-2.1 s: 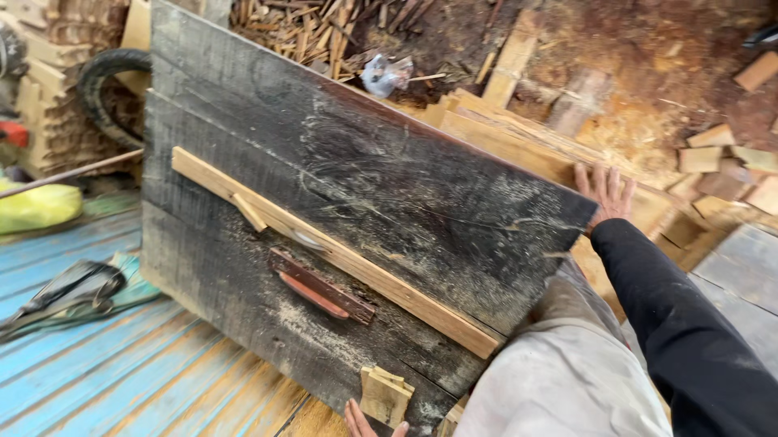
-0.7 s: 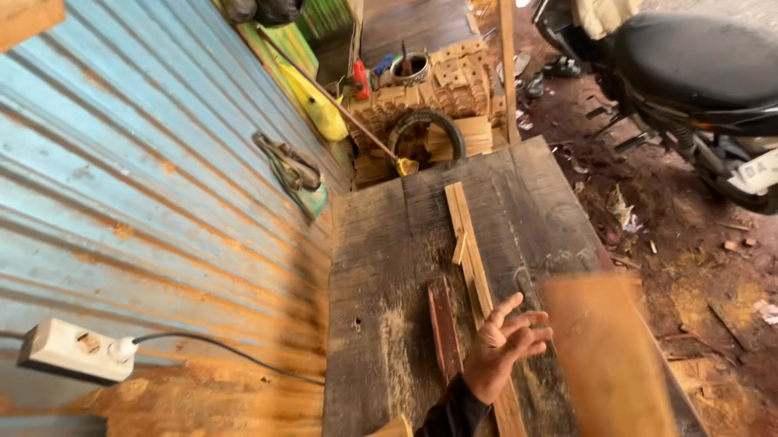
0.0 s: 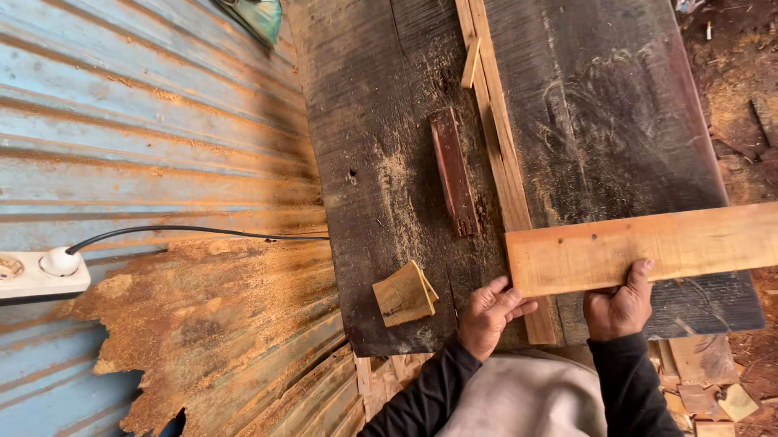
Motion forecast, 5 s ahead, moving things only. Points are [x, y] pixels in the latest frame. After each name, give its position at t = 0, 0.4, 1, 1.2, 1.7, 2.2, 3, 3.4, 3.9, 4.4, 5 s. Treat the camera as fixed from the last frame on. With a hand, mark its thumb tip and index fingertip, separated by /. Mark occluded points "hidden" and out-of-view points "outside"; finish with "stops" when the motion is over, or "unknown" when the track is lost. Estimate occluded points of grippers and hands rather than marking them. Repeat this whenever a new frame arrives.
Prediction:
long light wooden plank: [644, 248] [608, 231] [603, 193] [607, 187] [605, 159] [603, 149] [598, 139] [596, 132] [591, 122] [586, 110] [620, 97]
left hand: [518, 297]/[529, 283] [483, 267]/[488, 260] [551, 262]/[549, 231] [568, 248]/[563, 219] [577, 228]/[567, 199] [574, 215]/[563, 188] [568, 203]/[558, 177] [567, 197]/[556, 170] [566, 189]/[554, 161] [563, 178]/[551, 149] [567, 165]/[558, 142]
right hand: [651, 269]/[646, 258] [629, 287]/[644, 270] [654, 228]/[634, 179] [650, 224]/[627, 166] [623, 193]/[594, 149] [622, 182]/[593, 140] [615, 171]/[588, 129] [613, 164]/[586, 122] [606, 152]/[583, 112] [604, 140]/[579, 100] [626, 147]/[600, 96]

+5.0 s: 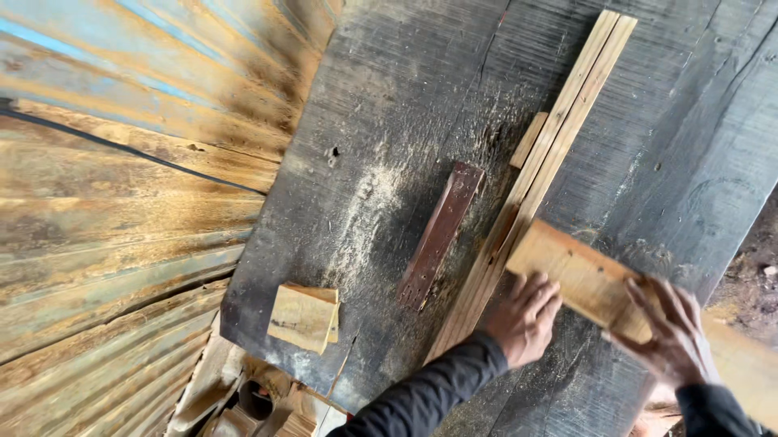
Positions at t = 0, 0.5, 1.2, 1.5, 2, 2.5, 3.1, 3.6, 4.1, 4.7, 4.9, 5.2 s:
long light wooden plank: [644, 313] [547, 341] [564, 317] [579, 291] [628, 310] [515, 333] [522, 320] [513, 330] [514, 321] [528, 296] [535, 283] [568, 273]
small reddish wooden square: hidden hidden hidden hidden [471, 250] [410, 377] [401, 365] stops
left hand: [548, 330]/[558, 301] [431, 349]/[443, 326] [441, 308]/[463, 255] [454, 280]/[477, 226] [458, 287]/[474, 233] [427, 353]/[433, 324] [433, 318]/[455, 269] [411, 262]/[418, 242] [437, 329]/[456, 275] [444, 302]/[466, 249] [450, 288]/[472, 235] [463, 268]/[484, 212]
right hand: [606, 349]/[628, 291] [499, 364]/[523, 311] [532, 349]/[554, 295] [546, 321]/[568, 264] [560, 322]/[596, 263] [498, 375]/[531, 317] [509, 360]/[531, 307] [540, 352]/[553, 317] [518, 374]/[538, 322] [532, 344]/[553, 295] [538, 334]/[560, 281] [549, 313]/[570, 260]

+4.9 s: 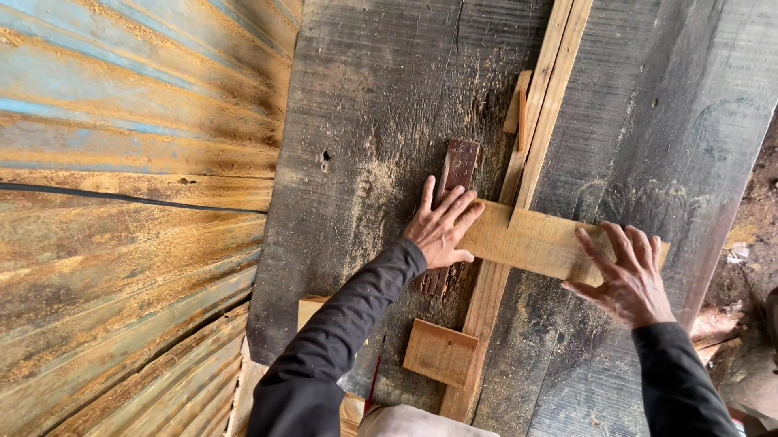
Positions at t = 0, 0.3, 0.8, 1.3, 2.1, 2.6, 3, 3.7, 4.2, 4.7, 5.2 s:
long light wooden plank: [557, 245] [588, 229] [595, 267] [495, 283] [516, 240] [570, 199] [567, 284] [471, 256] [491, 191] [467, 307] [434, 358]
small light wooden square: hidden [487, 208] [473, 276] [441, 371] [441, 371] [441, 371] [441, 371] [441, 371] [441, 371] [441, 371] hidden
small light wooden square: hidden hidden hidden hidden hidden [490, 182] [456, 314] [438, 351] [438, 351] [438, 351] hidden
left hand: [472, 268]/[483, 211] [480, 246]/[490, 186] [467, 317]/[473, 255] [462, 310]/[474, 262] [464, 272]/[479, 221] [479, 226]/[493, 179] [453, 357]/[463, 300] [459, 295]/[473, 240] [479, 231]/[492, 172] [460, 359]/[466, 288] [415, 409]/[401, 384]
right hand: [570, 295]/[582, 239] [576, 272]/[588, 215] [578, 318]/[604, 254] [504, 330]/[532, 269] [547, 294]/[582, 226] [567, 249]/[604, 178] [560, 335]/[609, 273] [534, 341]/[590, 300] [566, 312]/[593, 295] [570, 315]/[599, 300] [450, 357]/[454, 316]

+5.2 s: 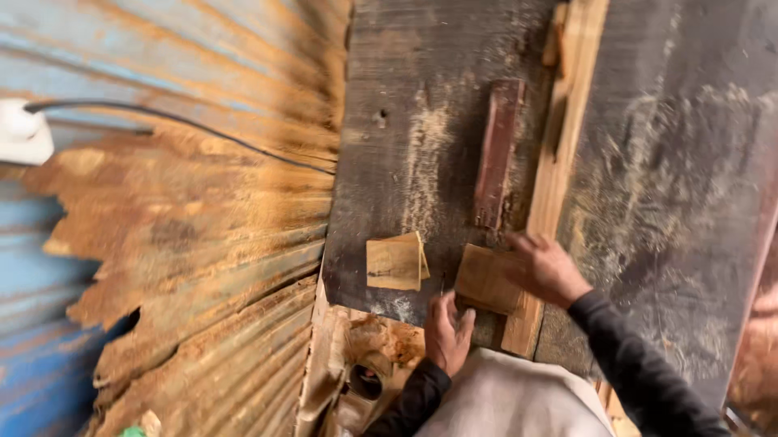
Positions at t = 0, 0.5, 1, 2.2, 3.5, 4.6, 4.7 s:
long light wooden plank: [490, 278] [458, 313] hidden hidden hidden hidden hidden
stack of small wooden squares: [395, 262] [395, 262] [387, 276] [362, 280] [364, 292] [347, 289] [347, 289]
left hand: [475, 322]/[461, 304] [468, 336]/[462, 326] [391, 295]/[392, 293] [355, 314]/[335, 291] [354, 288]/[347, 271] [640, 418]/[632, 387] [701, 430]/[653, 363]
right hand: [505, 276]/[507, 241] [462, 311]/[468, 292] [377, 290]/[372, 260] [358, 308]/[348, 264] [458, 374]/[455, 374] outside outside

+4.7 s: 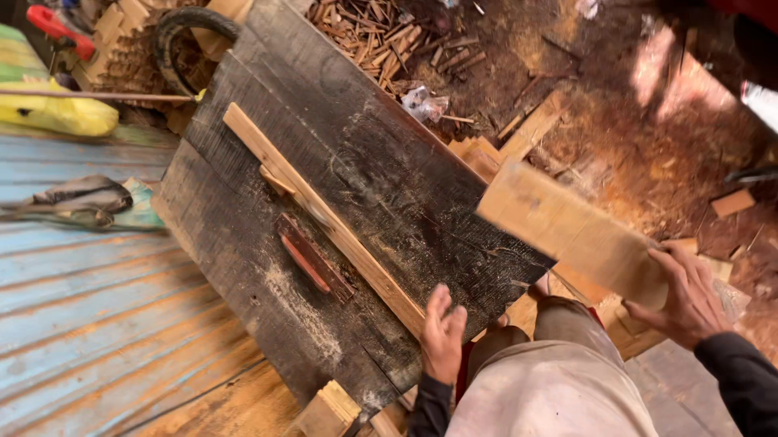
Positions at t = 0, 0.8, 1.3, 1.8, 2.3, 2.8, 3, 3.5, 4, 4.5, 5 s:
wooden plank with dark grain patch: [583, 239] [417, 280] [376, 226] [365, 217] [354, 212] [345, 205] [342, 202] [334, 189] [354, 167] [355, 258] [358, 247]
small wooden square with dark mark: hidden hidden hidden hidden hidden hidden hidden [359, 221] [365, 253] [493, 288] [493, 288]
left hand: [457, 316]/[438, 292] [344, 331]/[347, 323] [359, 298]/[321, 268] [354, 287]/[318, 258] [348, 282]/[313, 254] [339, 273]/[305, 246] [336, 270]/[303, 243] [326, 259]/[293, 232] [321, 291]/[302, 267] [369, 310]/[351, 291] [362, 297]/[327, 273]
right hand: [631, 313]/[651, 256] [445, 307]/[396, 277] [403, 256]/[356, 233] [386, 247]/[343, 224] [378, 238]/[336, 219] [369, 230]/[329, 211] [367, 228]/[327, 208] [359, 216]/[319, 196] [365, 204]/[330, 174] [373, 292]/[333, 254] [389, 264]/[348, 237]

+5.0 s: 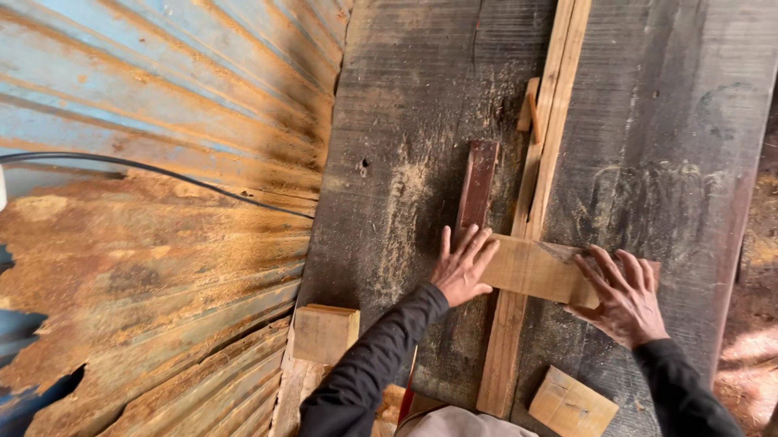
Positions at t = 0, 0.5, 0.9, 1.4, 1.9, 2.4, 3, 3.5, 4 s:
wooden plank with dark grain patch: [565, 274] [575, 232] [587, 197] [598, 276] [523, 262] [538, 220] [609, 190] [628, 373] [566, 415]
small wooden square with dark mark: [571, 405] [571, 405] [571, 405] [571, 405] [571, 405] [571, 405] [571, 405] [571, 405] [531, 389]
small light wooden square: hidden hidden [514, 188] [486, 315] [477, 334] [477, 334] [477, 334] [477, 334] hidden
small wooden square with dark edge: hidden hidden hidden hidden hidden hidden [513, 178] [445, 327] [478, 343]
left hand: [491, 298]/[498, 250] [498, 258]/[507, 206] [510, 225]/[521, 172] [493, 345]/[495, 289] [487, 292]/[493, 253] [495, 254]/[502, 211] [506, 223]/[511, 176] [439, 366]/[446, 302] [452, 373]/[488, 327]
right hand: [571, 320]/[581, 263] [583, 277]/[591, 218] [592, 244]/[599, 180] [576, 318]/[603, 252] [549, 316]/[564, 252] [557, 267]/[576, 206] [602, 243]/[631, 175] [598, 411]/[663, 368] outside/[577, 413]

